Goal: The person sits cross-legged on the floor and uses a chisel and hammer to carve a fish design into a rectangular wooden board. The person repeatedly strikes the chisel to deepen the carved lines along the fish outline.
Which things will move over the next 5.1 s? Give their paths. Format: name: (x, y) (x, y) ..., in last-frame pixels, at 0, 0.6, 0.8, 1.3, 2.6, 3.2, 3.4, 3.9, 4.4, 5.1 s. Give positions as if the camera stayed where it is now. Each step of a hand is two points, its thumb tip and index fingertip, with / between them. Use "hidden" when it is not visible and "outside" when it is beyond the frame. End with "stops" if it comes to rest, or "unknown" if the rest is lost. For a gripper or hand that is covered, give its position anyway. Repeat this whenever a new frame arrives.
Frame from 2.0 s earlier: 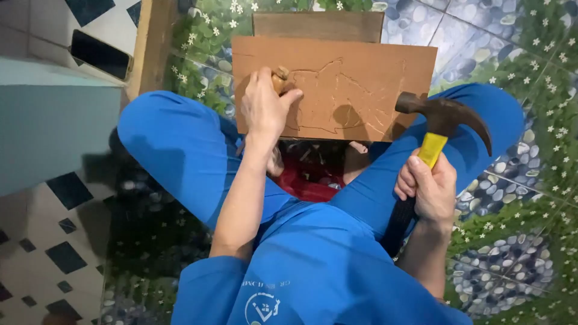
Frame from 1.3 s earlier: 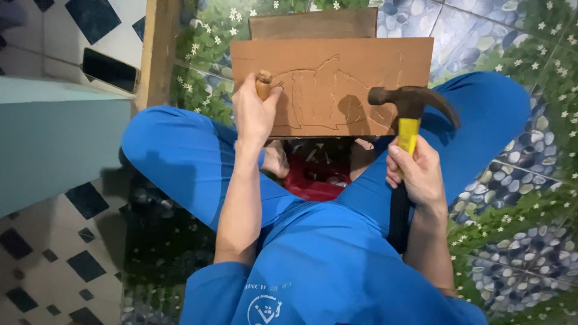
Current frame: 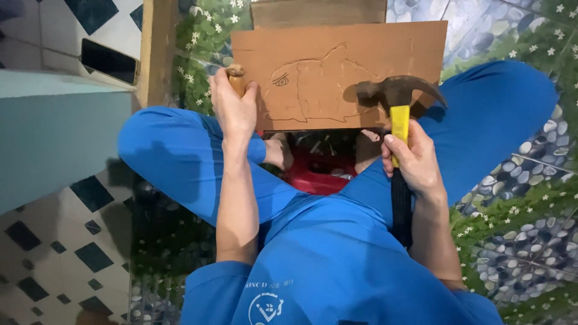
claw hammer with yellow and black handle: (400, 126) (401, 122) (403, 121) (409, 125) (455, 187) (458, 190) (473, 201) (457, 195) (447, 196) (486, 187)
wooden-handled chisel: (236, 82) (238, 88) (306, 132) (349, 131) (346, 127) (343, 124) (344, 123) (343, 123) (340, 122) (348, 123)
left hand: (252, 85)/(234, 72) (257, 75)/(234, 66) (343, 123)/(325, 115) (394, 148)/(372, 148) (396, 139)/(369, 143) (386, 129)/(374, 135) (386, 126)/(368, 137) (384, 127)/(369, 135) (380, 119)/(363, 133) (390, 128)/(371, 133)
right hand: (386, 135)/(386, 127) (387, 131)/(387, 124) (389, 131)/(387, 125) (399, 138)/(400, 132) (428, 191)/(429, 188) (429, 193)/(430, 193) (444, 196)/(443, 201) (430, 197)/(432, 198) (419, 196)/(418, 207) (454, 183)/(454, 192)

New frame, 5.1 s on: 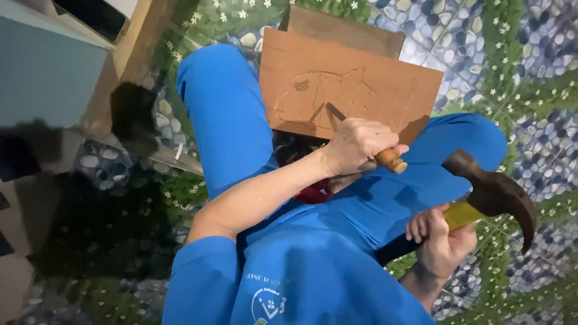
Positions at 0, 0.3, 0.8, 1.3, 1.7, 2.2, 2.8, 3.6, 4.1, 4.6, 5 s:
claw hammer with yellow and black handle: (462, 213) (446, 211) (446, 209) (447, 214) (452, 210) (463, 210) (448, 195) (446, 193) (445, 191) (481, 204) (433, 187)
wooden-handled chisel: (366, 138) (365, 132) (364, 128) (365, 126) (370, 122) (374, 121) (371, 116) stops
left hand: (405, 149)/(382, 151) (406, 139)/(385, 143) (405, 134)/(383, 139) (405, 130)/(379, 136) (413, 124)/(386, 133) (418, 124)/(392, 132) (406, 128)/(405, 126) (418, 125)/(390, 125) (418, 119)/(390, 123) (415, 119)/(386, 124) (414, 117)/(388, 124)
right hand: (438, 207)/(436, 214) (422, 206)/(419, 212) (422, 207)/(421, 209) (420, 209)/(412, 228) (428, 206)/(421, 224) (437, 201)/(437, 210) (425, 193)/(423, 197) (423, 192)/(423, 195) (423, 192)/(423, 194) (452, 198)/(446, 208) (413, 189)/(414, 194)

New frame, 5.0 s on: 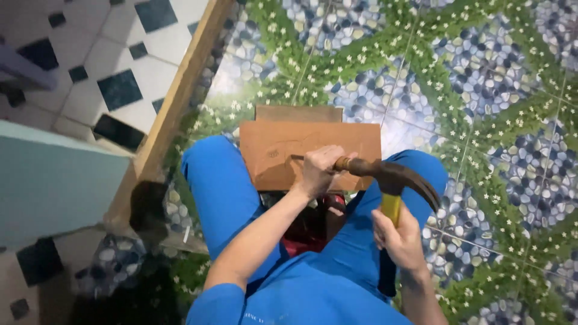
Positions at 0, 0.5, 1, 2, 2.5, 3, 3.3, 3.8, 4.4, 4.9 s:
claw hammer with yellow and black handle: (390, 208) (391, 203) (391, 200) (365, 185) (379, 201) (426, 212) (426, 216) (422, 215) (415, 212) (415, 206)
left hand: (354, 155)/(338, 165) (345, 160)/(339, 165) (343, 161)/(342, 161) (340, 149)/(330, 156) (347, 154)/(332, 160) (368, 163)/(352, 170) (365, 160)/(347, 170) (364, 166)/(347, 172) (364, 160)/(348, 166) (360, 156)/(346, 167)
right hand: (375, 213)/(378, 217) (376, 209)/(381, 213) (377, 207)/(383, 213) (352, 190)/(354, 189) (371, 214)/(368, 200) (413, 226)/(406, 224) (413, 227)/(406, 226) (407, 228)/(399, 226) (401, 223)/(395, 222) (400, 217)/(397, 219)

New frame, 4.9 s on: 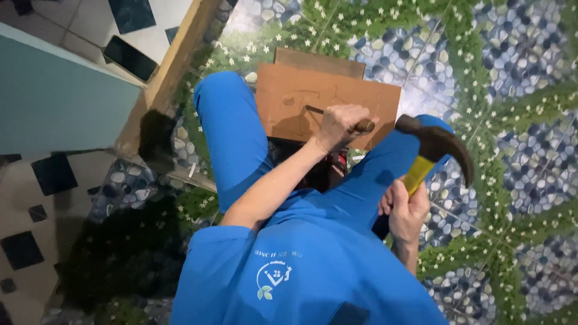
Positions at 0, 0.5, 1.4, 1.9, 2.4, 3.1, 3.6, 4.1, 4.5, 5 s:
claw hammer with yellow and black handle: (417, 173) (416, 171) (406, 178) (408, 175) (414, 175) (414, 176) (403, 167) (429, 169) (407, 165) (427, 174)
left hand: (376, 118)/(359, 127) (374, 111)/(359, 121) (375, 134)/(358, 135) (377, 123)/(357, 130) (379, 117)/(358, 128) (377, 116)/(359, 125) (377, 116)/(365, 119) (374, 105)/(356, 118) (376, 105)/(355, 117) (379, 136)/(353, 137)
right hand: (400, 181)/(397, 183) (398, 179)/(395, 183) (393, 187)/(389, 190) (392, 186)/(388, 188) (399, 185)/(395, 187) (399, 186)/(394, 188) (389, 177)/(387, 182) (407, 175)/(403, 181) (393, 174)/(392, 184) (410, 182)/(407, 185)

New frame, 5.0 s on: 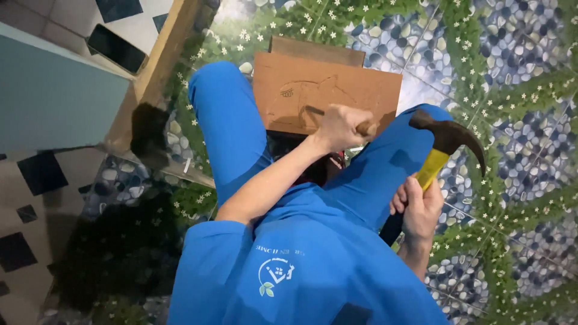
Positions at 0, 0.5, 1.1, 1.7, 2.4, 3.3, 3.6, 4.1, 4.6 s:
claw hammer with yellow and black handle: (431, 169) (419, 167) (422, 174) (402, 170) (407, 174) (411, 180) (404, 177) (419, 176) (391, 154)
wooden-handled chisel: (340, 120) (339, 118) (339, 113) (339, 114) (340, 121) (339, 120) (338, 119) (338, 122) (303, 138)
left hand: (382, 130)/(356, 131) (375, 131)/(361, 128) (374, 123)/(362, 122) (371, 126)/(366, 120) (366, 138)/(363, 131) (368, 139)/(360, 132) (365, 135)/(359, 129) (366, 141)/(358, 135) (323, 137)/(301, 105)
right hand: (414, 177)/(411, 180) (403, 177)/(399, 181) (401, 183)/(399, 186) (386, 181)/(387, 190) (391, 184)/(387, 187) (392, 189)/(387, 195) (387, 188)/(386, 199) (401, 185)/(398, 191) (379, 160)/(378, 163)

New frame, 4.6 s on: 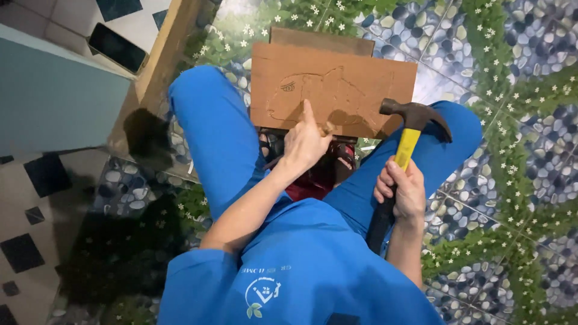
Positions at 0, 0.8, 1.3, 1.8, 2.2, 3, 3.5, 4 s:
claw hammer with yellow and black handle: (404, 154) (368, 152) (366, 157) (366, 156) (368, 150) (368, 147) (367, 151) (364, 152)
wooden-handled chisel: (306, 138) (303, 152) (303, 147) (292, 151) (294, 155) (294, 156) (292, 153) (290, 145)
left hand: (328, 136)/(304, 102) (332, 148)/(321, 110) (328, 144)/(311, 106) (324, 147)/(309, 109) (325, 154)/(309, 114) (326, 159)/(311, 115) (322, 152)/(308, 106) (320, 144)/(320, 115)
right hand: (391, 161)/(390, 164) (358, 155)/(358, 157) (358, 159)/(359, 155) (359, 159)/(355, 153) (357, 155)/(350, 149) (357, 151)/(349, 146) (359, 154)/(352, 150) (355, 156)/(348, 151)

